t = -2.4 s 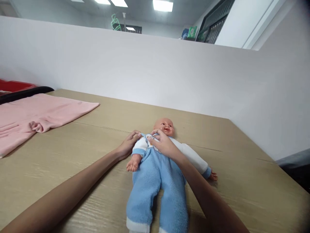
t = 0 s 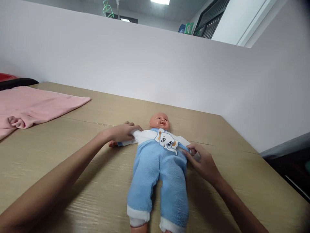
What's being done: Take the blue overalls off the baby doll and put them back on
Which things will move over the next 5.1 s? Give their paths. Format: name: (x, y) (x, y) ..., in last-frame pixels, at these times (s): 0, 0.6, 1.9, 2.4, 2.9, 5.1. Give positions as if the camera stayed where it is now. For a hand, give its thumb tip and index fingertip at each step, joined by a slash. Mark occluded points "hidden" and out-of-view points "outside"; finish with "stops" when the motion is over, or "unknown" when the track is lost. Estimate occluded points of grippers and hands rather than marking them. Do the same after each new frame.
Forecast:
left hand: (134, 139)/(142, 133) (181, 150)/(180, 145) (180, 137)/(177, 138) (177, 130)/(176, 132) (170, 131)/(174, 129) (174, 131)/(174, 130)
right hand: (183, 152)/(184, 154) (197, 163)/(196, 151) (187, 142)/(186, 147) (179, 135)/(177, 137) (177, 135)/(179, 130) (176, 136)/(176, 138)

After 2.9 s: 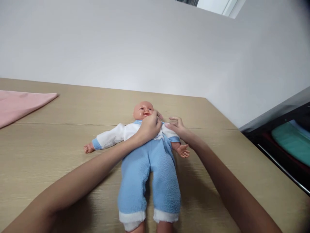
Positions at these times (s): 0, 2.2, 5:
right hand: (165, 125)/(166, 118) (164, 126)/(164, 127) (177, 135)/(173, 136)

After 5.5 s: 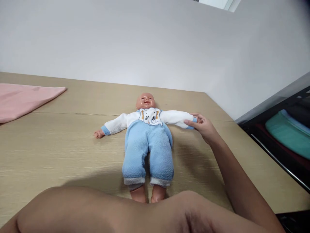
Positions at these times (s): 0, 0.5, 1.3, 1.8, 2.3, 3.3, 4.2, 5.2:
baby doll in a white shirt: (148, 135) (155, 134) (154, 135) (148, 132) (143, 130) (135, 127) stops
blue fleece overalls: (148, 144) (153, 143) (144, 159) (141, 153) (139, 149) (133, 151) (133, 150) (130, 154)
right hand: (184, 121)/(188, 117) (198, 110)/(204, 103) (186, 121)/(184, 119) (179, 132)/(173, 127) (170, 137)/(167, 131) (137, 123)/(140, 117) (147, 119)/(150, 120) (147, 119)/(149, 120)

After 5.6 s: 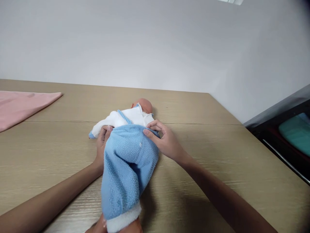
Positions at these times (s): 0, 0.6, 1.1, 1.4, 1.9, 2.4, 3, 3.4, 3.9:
baby doll in a white shirt: (132, 138) (133, 138) (138, 136) (136, 136) (127, 134) (125, 135) (128, 144) (132, 146) (133, 148)
blue fleece overalls: (128, 164) (130, 164) (134, 159) (132, 158) (120, 151) (114, 152) (122, 166) (126, 169) (126, 170)
left hand: (114, 128)/(111, 133) (119, 132)/(115, 135) (122, 137)/(122, 130) (116, 130)/(116, 136) (111, 117)/(107, 121) (110, 117)/(107, 120) (115, 121)/(116, 130) (120, 127)/(120, 134) (119, 131)/(114, 126)
right hand: (144, 131)/(147, 131) (163, 132)/(163, 133) (166, 133)/(162, 133) (164, 134)/(161, 133) (151, 150)/(154, 132) (152, 144)/(155, 134) (147, 142)/(150, 131) (152, 148)/(156, 135) (156, 145)/(154, 141)

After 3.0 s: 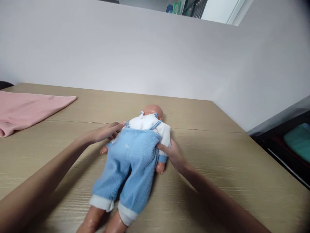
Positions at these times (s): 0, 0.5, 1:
baby doll in a white shirt: (136, 144) (139, 147) (141, 148)
left hand: (126, 123)/(125, 132) (130, 128)/(128, 135) (130, 132)/(124, 128)
right hand: (154, 143)/(156, 134) (158, 150)/(162, 138) (162, 146)/(160, 144)

